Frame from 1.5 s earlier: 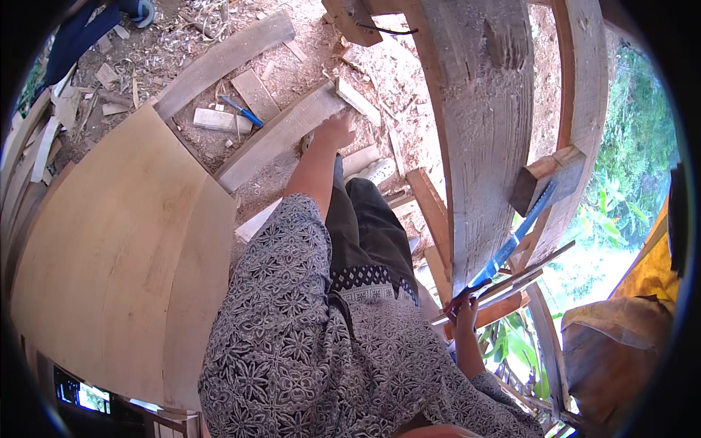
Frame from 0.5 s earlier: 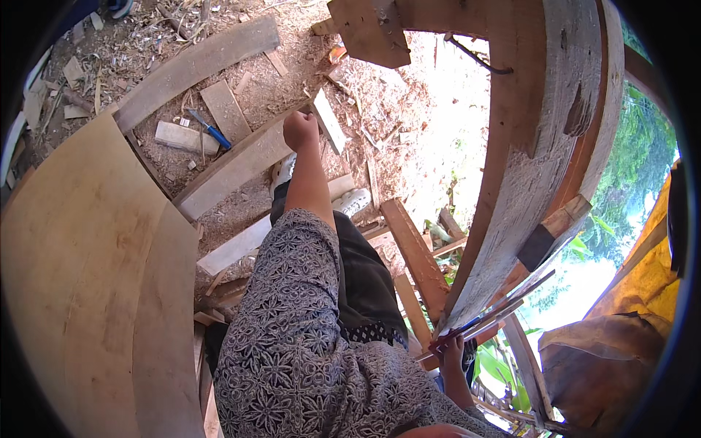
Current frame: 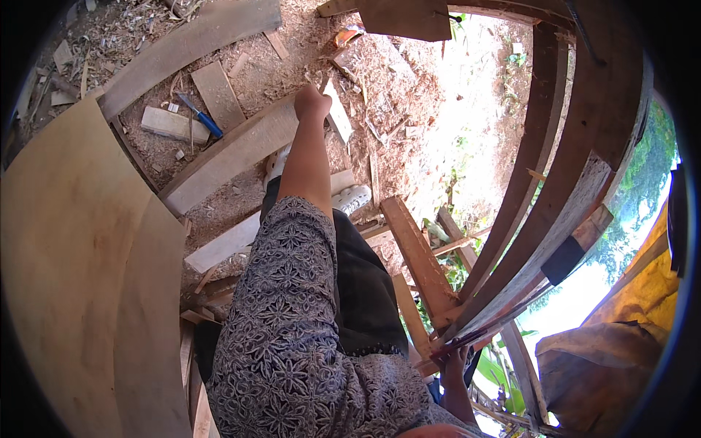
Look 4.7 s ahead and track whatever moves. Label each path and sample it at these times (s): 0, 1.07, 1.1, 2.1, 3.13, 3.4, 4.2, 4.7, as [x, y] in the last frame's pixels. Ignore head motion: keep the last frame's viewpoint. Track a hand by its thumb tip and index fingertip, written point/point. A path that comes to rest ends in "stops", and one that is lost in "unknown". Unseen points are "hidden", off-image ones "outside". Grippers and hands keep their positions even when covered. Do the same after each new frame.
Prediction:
hand saw with red handle: [506, 318] [464, 236] [462, 237] [439, 332] [452, 361] [485, 332] [516, 290] [506, 298]
short flat plank with nail holes: [337, 112] outside outside [561, 326] [526, 289] stops
thick dark wooden block: [577, 245] [577, 245] [577, 245] [577, 245] [582, 253] [554, 304] hidden outside
left hand: [328, 97]/[317, 93] [413, 413]/[422, 393] [451, 404]/[464, 380] [528, 349]/[529, 331] [542, 252]/[592, 210] [527, 300]/[572, 233] unknown
right hand: [454, 343]/[456, 340] [432, 295]/[433, 287] [430, 295]/[433, 287] [412, 369]/[410, 364] [423, 397]/[422, 393] [448, 372]/[445, 366] [498, 302]/[491, 291] [477, 327]/[468, 319]

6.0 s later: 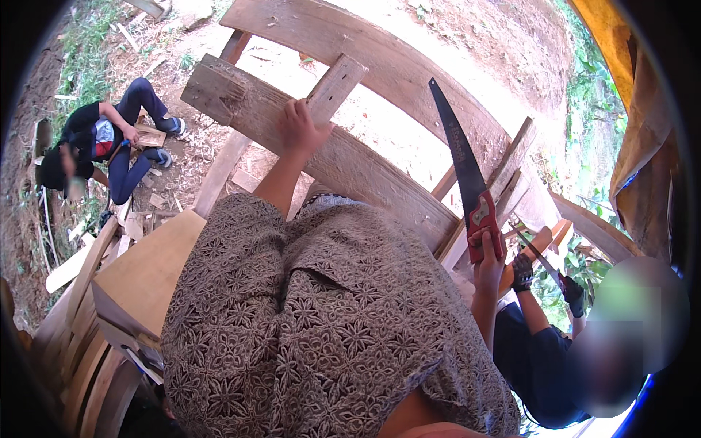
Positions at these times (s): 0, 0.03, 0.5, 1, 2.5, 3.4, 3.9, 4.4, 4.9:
hand saw with red handle: [469, 173] [467, 171] [393, 107] [375, 103] [328, 74] [334, 80] [369, 106] [408, 124] [333, 77]
short flat plank with nail holes: [330, 95] [329, 94] [326, 94] [323, 97] [326, 107] stops
left hand: [327, 120]/[304, 102] [329, 119]/[305, 100] [338, 95]/[318, 79] [316, 82]/[313, 92] [322, 87]/[320, 100] stops
right hand: [488, 232]/[486, 228] [490, 232]/[489, 229] [442, 160]/[442, 161] [416, 146]/[433, 155] [344, 97]/[357, 106] [356, 106]/[370, 114] [396, 139]/[405, 144] [447, 170]/[446, 168] [354, 97]/[364, 106]

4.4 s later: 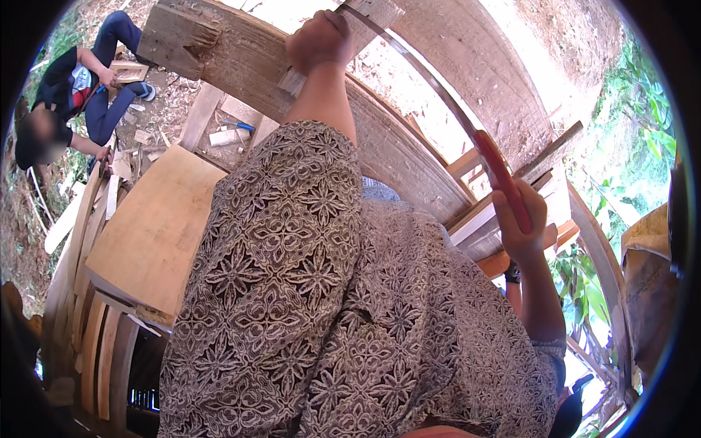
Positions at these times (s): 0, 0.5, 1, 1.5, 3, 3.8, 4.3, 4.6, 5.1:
hand saw with red handle: [451, 101] [349, 9] [381, 41] [450, 109] [442, 88] [437, 75] [353, 10] [381, 34] [371, 28]
right hand: [487, 184]/[486, 178] [378, 43]/[392, 56] [413, 95]/[424, 104] [485, 185]/[491, 195] [484, 159]/[492, 172] [479, 139]/[487, 152] [377, 51]/[393, 46] [413, 85]/[409, 59] [411, 69]/[399, 45]

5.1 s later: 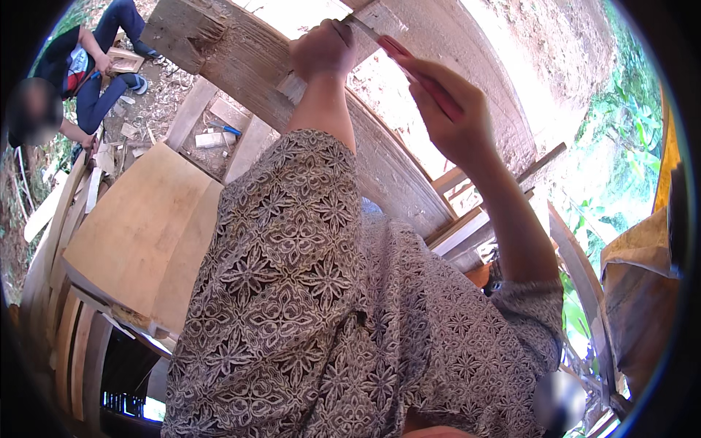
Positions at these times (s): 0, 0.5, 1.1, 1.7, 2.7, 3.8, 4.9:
hand saw with red handle: [380, 41] [431, 84] [387, 40] [357, 8] [404, 61] [410, 61] [363, 19]
right hand: [413, 84]/[404, 60] [475, 154]/[465, 126] [418, 83]/[412, 60] [378, 33]/[374, 20] [439, 114]/[434, 91] [451, 119]/[441, 97] [374, 41]/[369, 25]

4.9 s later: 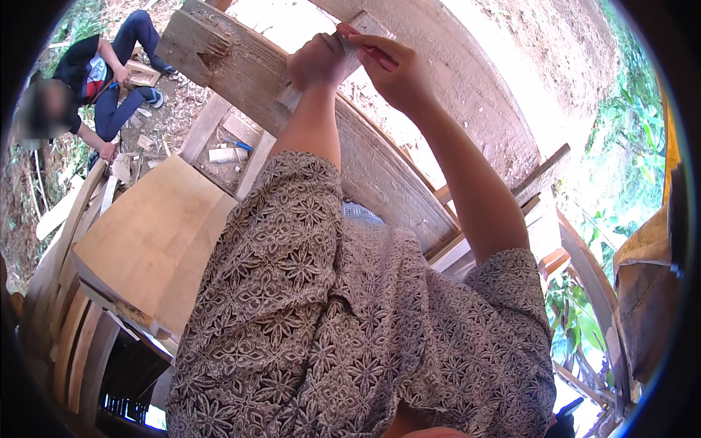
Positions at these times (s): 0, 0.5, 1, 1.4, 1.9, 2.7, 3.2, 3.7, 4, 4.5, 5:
hand saw with red handle: [346, 34] [435, 117] [364, 46] [365, 48] [345, 40] [356, 50] [342, 46] [334, 39] [389, 85] [324, 34] [338, 48]
short flat plank with nail holes: [333, 65] [335, 65] [341, 69] [346, 72] [337, 70] [332, 70] [326, 67] stops
left hand: [331, 39]/[325, 53] [325, 40]/[322, 53] [342, 45]/[337, 57] [349, 45]/[343, 58] [343, 48]/[332, 56] [337, 45]/[329, 57] [326, 47]/[319, 57] [327, 46]/[321, 58] [327, 45]/[320, 58] [326, 48]/[321, 57] [320, 44]/[315, 54]
right hand: [359, 54]/[353, 39] [478, 187]/[472, 166] [377, 78]/[373, 59] [384, 84]/[382, 57] [361, 70]/[363, 49] [378, 91]/[375, 64] [364, 84]/[360, 57] [354, 72]/[354, 48] [440, 155]/[435, 118] [338, 57]/[331, 35] [359, 89]/[362, 62]

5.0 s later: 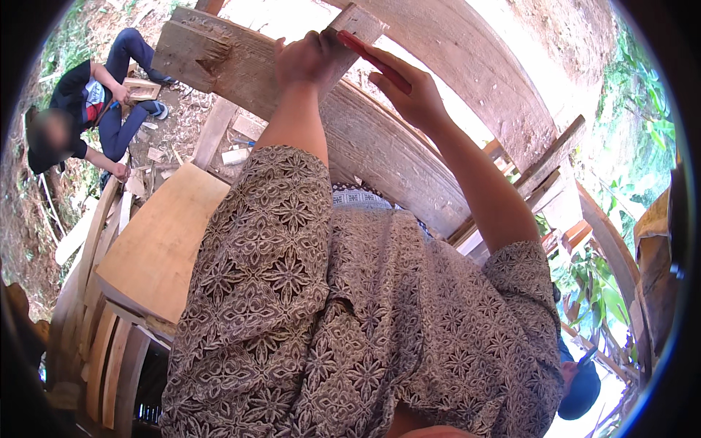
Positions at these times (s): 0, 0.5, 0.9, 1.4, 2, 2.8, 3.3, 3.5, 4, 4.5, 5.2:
hand saw with red handle: [344, 38] [414, 86] [334, 31] [417, 100] [336, 30] [414, 89] [341, 33] [368, 49] [389, 69] [351, 42] [375, 45]
short flat plank with nail holes: [331, 55] [332, 61] [331, 57] [324, 57] [336, 59] [335, 61] [331, 58] [328, 60] [334, 61] [330, 59] [326, 71]
right hand: [372, 78]/[371, 50] [466, 141]/[461, 114] [357, 63]/[356, 41] [458, 161]/[457, 133] [352, 53]/[352, 33] [458, 147]/[459, 123] [364, 70]/[364, 45] [399, 91]/[400, 64] [428, 111]/[427, 96] [376, 82]/[377, 58] [372, 59]/[373, 51]

